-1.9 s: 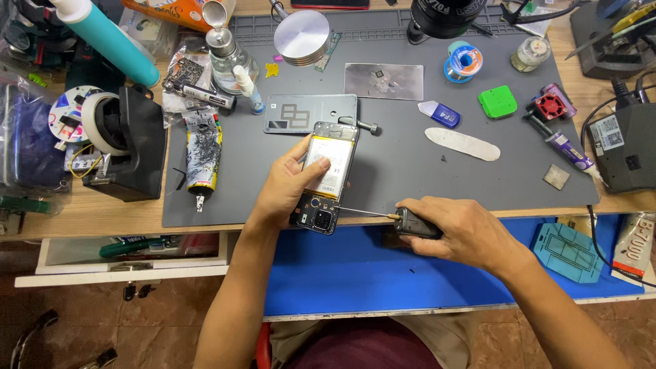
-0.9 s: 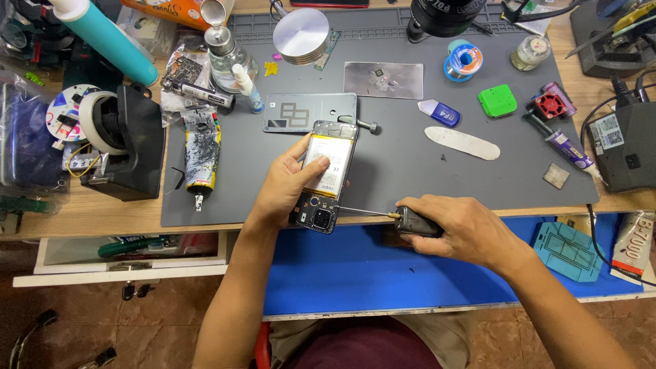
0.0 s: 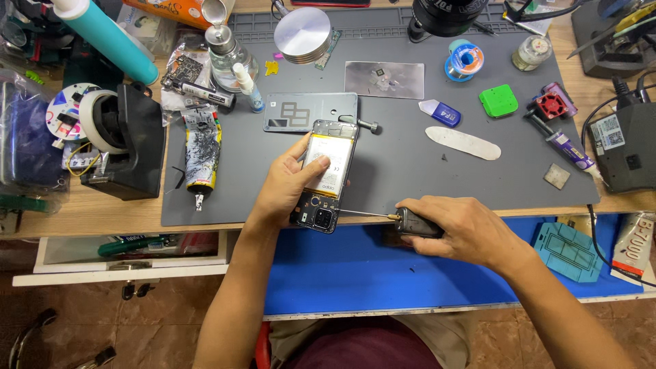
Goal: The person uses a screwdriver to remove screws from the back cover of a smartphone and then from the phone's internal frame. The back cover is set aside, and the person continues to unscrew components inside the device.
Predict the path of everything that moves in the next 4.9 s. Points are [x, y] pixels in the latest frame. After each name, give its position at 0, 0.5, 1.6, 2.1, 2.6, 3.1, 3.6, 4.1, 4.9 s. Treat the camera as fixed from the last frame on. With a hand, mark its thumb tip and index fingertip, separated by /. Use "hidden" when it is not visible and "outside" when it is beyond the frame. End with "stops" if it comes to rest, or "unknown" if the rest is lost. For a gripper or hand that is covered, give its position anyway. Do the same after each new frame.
opened smartphone with exposed battery: [325, 176] [325, 176] [389, 178] [394, 187] [467, 202] [467, 202] [467, 202] [467, 202] [407, 194]
black electric screwdriver: [413, 222] [413, 222] [463, 232] [472, 240] [501, 269] [521, 278] [562, 254] [549, 251] [502, 243]
left hand: [335, 158]/[320, 128] [335, 160]/[321, 130] [385, 172]/[371, 127] [378, 178]/[372, 154] [425, 259]/[406, 269] [429, 292]/[415, 298] [434, 156]/[432, 157] [445, 276]/[414, 270] [384, 197]/[359, 157]
right hand: [409, 237]/[402, 210] [409, 238]/[401, 210] [452, 245]/[450, 215] [454, 249]/[455, 218] [479, 284]/[497, 242] [513, 293]/[528, 258] [530, 257]/[573, 231] [519, 259]/[558, 230] [490, 252]/[500, 221]

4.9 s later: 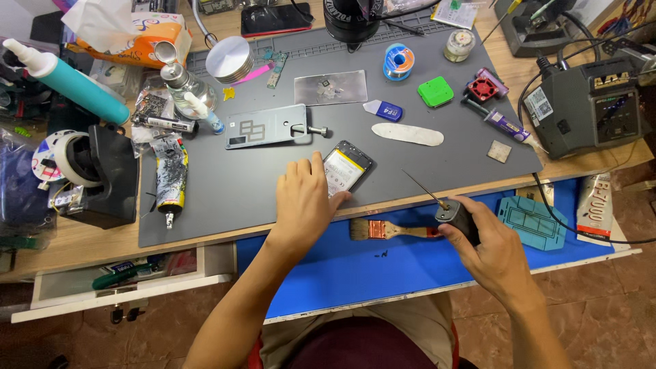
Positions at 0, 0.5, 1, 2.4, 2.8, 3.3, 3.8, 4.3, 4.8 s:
opened smartphone with exposed battery: [337, 179] [319, 173] [240, 158] [231, 159] [230, 159] [230, 160] [230, 161] [222, 160] [221, 161]
black electric screwdriver: [454, 218] [433, 204] [354, 179] [350, 170] [351, 168] [350, 168] [345, 168] [338, 170] [344, 169]
left hand: [348, 195]/[317, 159] [337, 171]/[321, 169] [282, 156]/[291, 135] [282, 162]/[291, 146] [283, 162]/[296, 150] [282, 162]/[296, 150] [285, 162]/[298, 152] [283, 157]/[298, 152] [283, 156]/[297, 149]
right hand: [444, 228]/[451, 199] [424, 211]/[425, 190] [344, 187]/[350, 161] [340, 179]/[350, 151] [343, 177]/[348, 149] [342, 177]/[346, 151] [338, 176]/[340, 149] [328, 180]/[332, 153] [335, 178]/[339, 150]

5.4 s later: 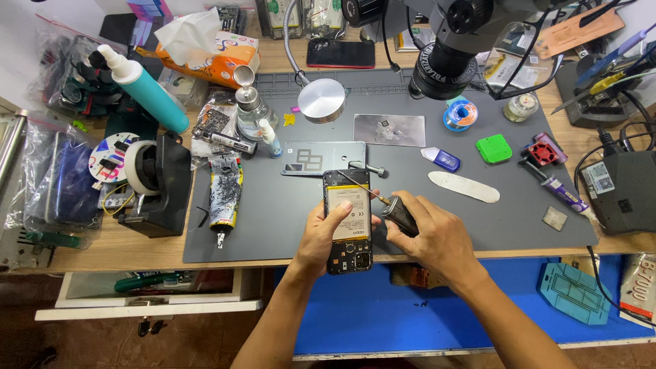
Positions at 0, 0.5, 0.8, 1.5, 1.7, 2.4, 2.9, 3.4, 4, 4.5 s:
black electric screwdriver: [399, 214] [400, 215] [401, 214] [398, 213] [398, 212] [396, 211] [407, 206] [411, 212] stops
left hand: [353, 198]/[364, 192] [352, 197]/[363, 192] [353, 198]/[362, 192] [353, 198]/[363, 192] [351, 197]/[362, 191] [357, 201]/[365, 198] [351, 202]/[367, 195] [335, 203]/[369, 198] stops
right hand: [388, 222]/[396, 196] [388, 222]/[398, 197] [390, 222]/[399, 196] [388, 220]/[396, 196] [388, 219]/[396, 195] [385, 219]/[393, 195] [398, 216]/[406, 190] [402, 222]/[407, 195] stops

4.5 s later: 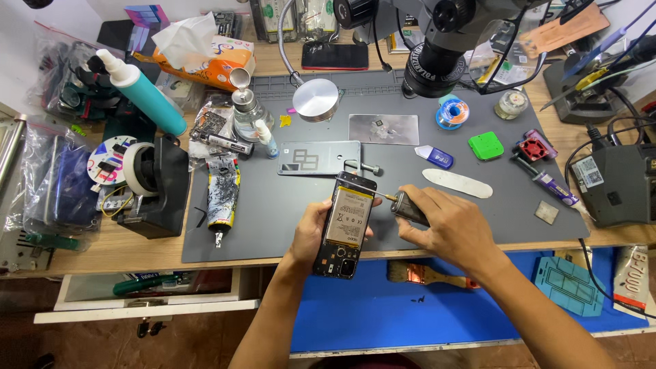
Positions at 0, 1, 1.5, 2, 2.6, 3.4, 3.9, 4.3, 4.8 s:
black electric screwdriver: [408, 207] [409, 213] [409, 214] [408, 213] [406, 222] [408, 214] stops
left hand: [330, 199]/[365, 193] [322, 191]/[370, 202] [321, 190]/[371, 202] [318, 189]/[371, 202] [348, 215]/[364, 200] stops
right hand: [400, 217]/[406, 192] [401, 224]/[407, 199] [399, 226]/[406, 201] [398, 224]/[404, 198] [398, 232]/[397, 207] [398, 226]/[404, 200] [398, 223]/[404, 198] [394, 232]/[397, 204] [398, 229]/[402, 203]

